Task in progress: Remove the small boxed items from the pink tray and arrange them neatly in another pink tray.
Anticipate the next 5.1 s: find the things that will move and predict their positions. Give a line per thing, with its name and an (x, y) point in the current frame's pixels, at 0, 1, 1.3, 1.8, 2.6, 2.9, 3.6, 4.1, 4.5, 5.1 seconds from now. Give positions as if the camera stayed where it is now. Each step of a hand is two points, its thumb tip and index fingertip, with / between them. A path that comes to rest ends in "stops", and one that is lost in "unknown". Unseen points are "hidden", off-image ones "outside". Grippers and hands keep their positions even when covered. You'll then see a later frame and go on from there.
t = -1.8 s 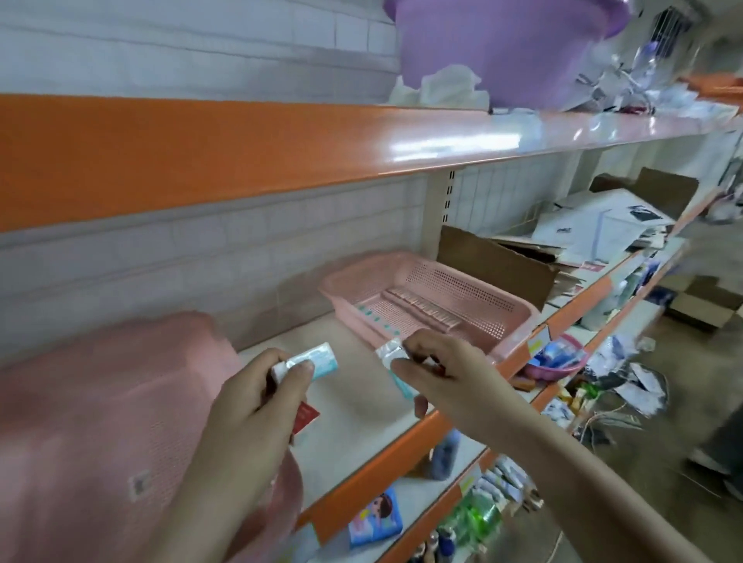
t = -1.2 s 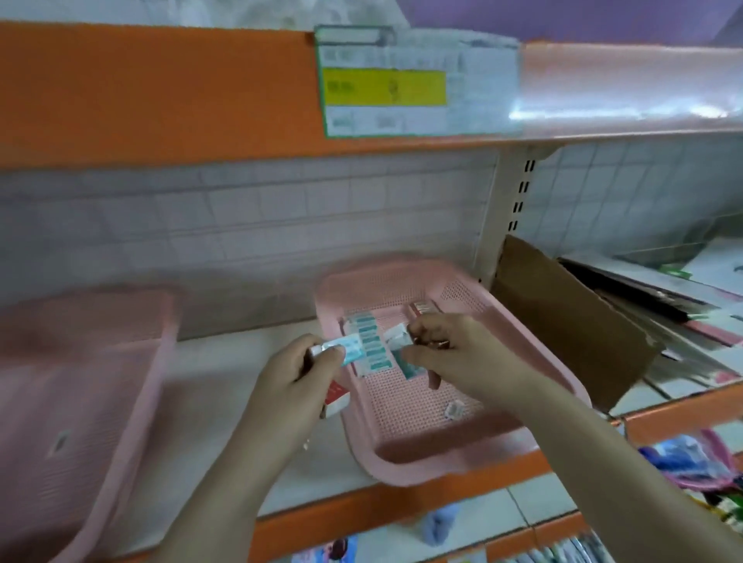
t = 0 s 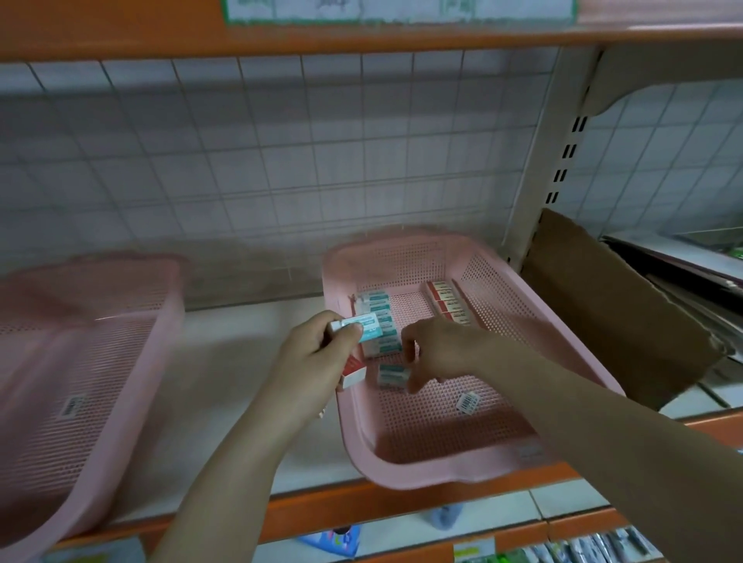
teal and white boxed eraser: (356, 327) (333, 324) (331, 327) (336, 324) (351, 321) (376, 320) (397, 321) (397, 322) (401, 326) (397, 334)
red and white boxed eraser: hidden hidden hidden hidden (428, 365) (440, 374) (486, 385) (489, 376) stops
red and white boxed eraser: (353, 371) (329, 370) (328, 373) (333, 370) (347, 365) (369, 366) (390, 366) (391, 366) (395, 369) (368, 365)
left hand: (357, 320)/(363, 340) (328, 315)/(332, 335) (327, 317)/(337, 337) (334, 315)/(343, 338) (350, 312)/(363, 324) (372, 315)/(378, 335) (396, 308)/(401, 329) (396, 311)/(404, 328) (402, 315)/(406, 334) (367, 322)/(373, 339)
right hand: (409, 387)/(409, 364) (400, 384)/(405, 359) (408, 375)/(371, 367) (387, 388)/(391, 363) (412, 353)/(399, 351) (431, 364)/(415, 353) (498, 397)/(493, 373) (501, 381)/(485, 354) (425, 352)/(413, 315) (399, 350)/(393, 329)

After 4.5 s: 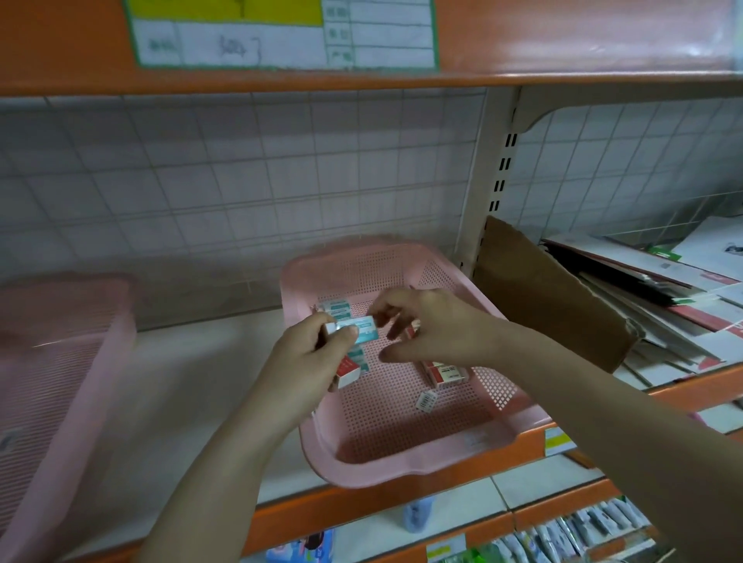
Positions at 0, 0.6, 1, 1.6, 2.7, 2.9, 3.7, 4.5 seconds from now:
teal and white boxed eraser: (353, 331) (352, 339) (370, 400) (349, 379) (363, 383) stops
red and white boxed eraser: (347, 371) (322, 371) (301, 378) (291, 364) (391, 335) (401, 344) (457, 391) (460, 398)
red and white boxed eraser: hidden hidden hidden (255, 417) hidden hidden hidden (392, 375)
left hand: (355, 321)/(359, 338) (322, 329)/(329, 346) (303, 330)/(312, 348) (277, 345)/(300, 348) (386, 333)/(380, 339) (395, 340)/(379, 334) (359, 357)/(385, 355) (377, 375)/(394, 349)
right hand: (379, 354)/(367, 320) (355, 355)/(349, 335) (363, 408)/(365, 374) (356, 390)/(351, 369) (394, 342)/(392, 321) (377, 329)/(388, 329) (458, 392)/(433, 375) (422, 383)/(410, 354)

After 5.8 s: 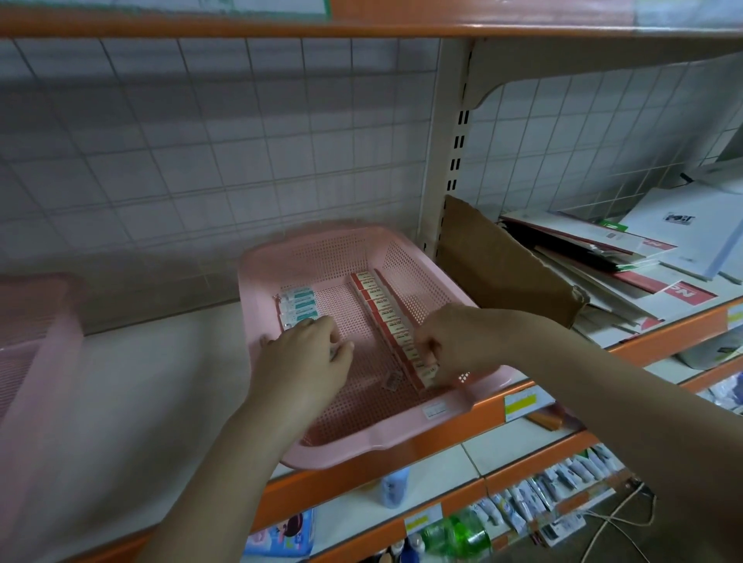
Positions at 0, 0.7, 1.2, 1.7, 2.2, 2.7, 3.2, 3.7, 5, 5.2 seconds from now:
left hand: (353, 335)/(342, 340) (348, 340)/(341, 348) (223, 360)/(220, 372) outside outside unknown
right hand: (429, 380)/(432, 368) (416, 376)/(413, 369) (335, 334)/(340, 329) (159, 401)/(176, 394) outside/(21, 529) outside unknown

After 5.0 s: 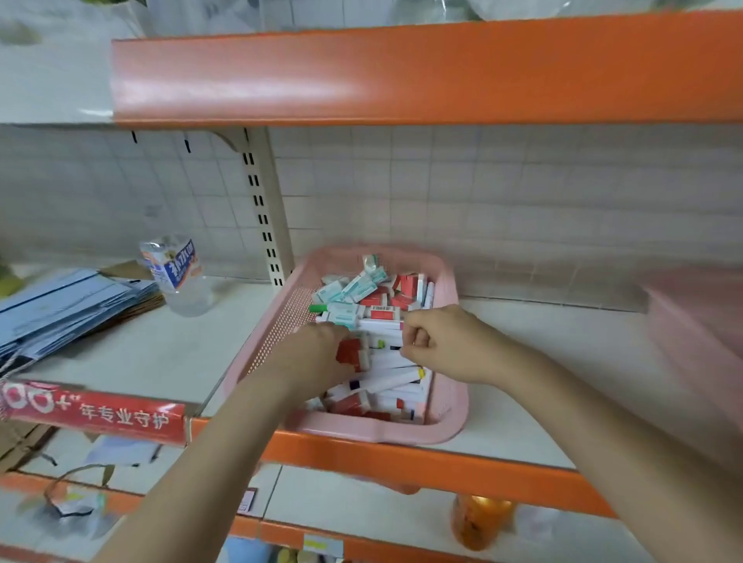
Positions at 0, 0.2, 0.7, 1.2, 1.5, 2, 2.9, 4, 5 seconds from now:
red and white boxed eraser: (352, 353) (358, 350) (339, 327) (298, 317) (287, 321) (287, 325) (528, 338) outside outside
red and white boxed eraser: (351, 404) (351, 404) (351, 404) (339, 395) (319, 385) (314, 382) (643, 376) outside outside
teal and white boxed eraser: hidden hidden hidden (301, 373) (301, 373) (291, 382) (654, 376) outside hidden
left hand: (352, 363)/(351, 340) (356, 362)/(359, 337) (349, 324)/(337, 320) (312, 323)/(309, 303) (297, 329)/(303, 310) (299, 332)/(303, 315) (542, 346)/(546, 338) outside outside
right hand: (401, 347)/(407, 348) (397, 349)/(404, 351) (368, 381)/(359, 364) (335, 394)/(348, 390) (301, 387)/(316, 385) (300, 388)/(298, 371) (614, 377)/(607, 367) outside outside

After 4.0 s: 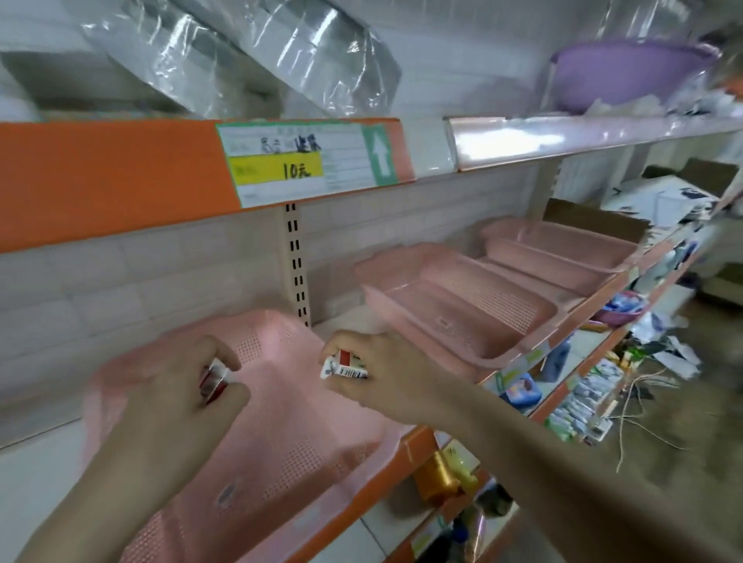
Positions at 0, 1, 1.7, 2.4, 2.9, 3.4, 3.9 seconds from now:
red and white boxed eraser: (215, 378) (588, 291) (589, 238) (575, 242) (572, 238) stops
red and white boxed eraser: (351, 364) (614, 291) (604, 237) (569, 252) (566, 264) (570, 268) (563, 272)
teal and white boxed eraser: (329, 368) hidden (610, 236) (587, 256) (582, 270) (581, 273) (571, 278)
left hand: (255, 386)/(252, 377) (593, 295)/(603, 288) (592, 240)/(598, 234) (577, 243)/(579, 237) (575, 239)/(577, 234) (573, 240)/(574, 236) (572, 240)/(571, 237)
right hand: (323, 376)/(320, 359) (616, 292)/(611, 288) (600, 240)/(596, 237) (573, 256)/(565, 258) (579, 277)/(569, 266) (581, 279)/(573, 269) (575, 280)/(559, 274)

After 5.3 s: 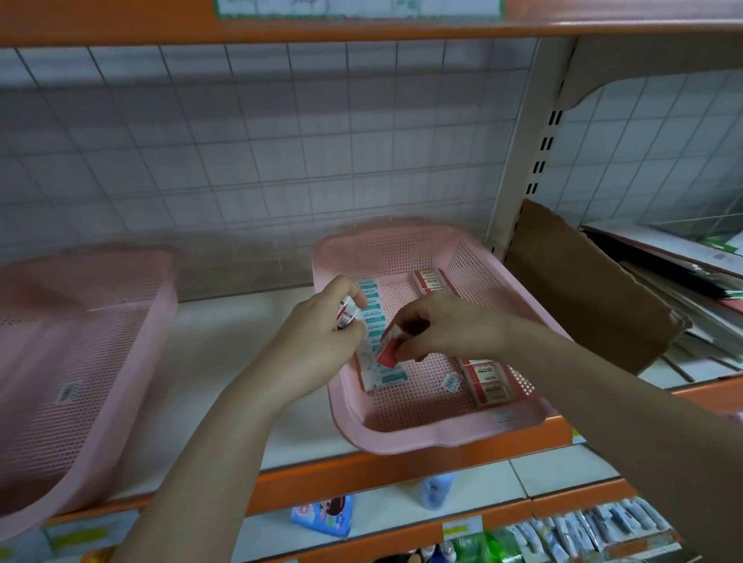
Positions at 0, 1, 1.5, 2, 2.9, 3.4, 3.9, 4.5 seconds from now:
red and white boxed eraser: (347, 312) (405, 308) (391, 293) (388, 286) (364, 286) (376, 281) (389, 274) (416, 286)
red and white boxed eraser: (391, 349) (459, 318) (459, 292) (457, 320) (424, 263) hidden hidden hidden
left hand: (359, 314)/(370, 304) (420, 314)/(428, 304) (404, 300)/(412, 292) (400, 292)/(409, 283) (374, 291)/(384, 282) (395, 272)/(386, 282) (403, 268)/(390, 280) (396, 268)/(397, 283)
right hand: (395, 354)/(385, 341) (458, 320)/(449, 317) (452, 299)/(452, 292) (461, 335)/(445, 317) (416, 251)/(409, 250) (422, 265)/(412, 260) (384, 303)/(392, 272) (422, 295)/(425, 278)

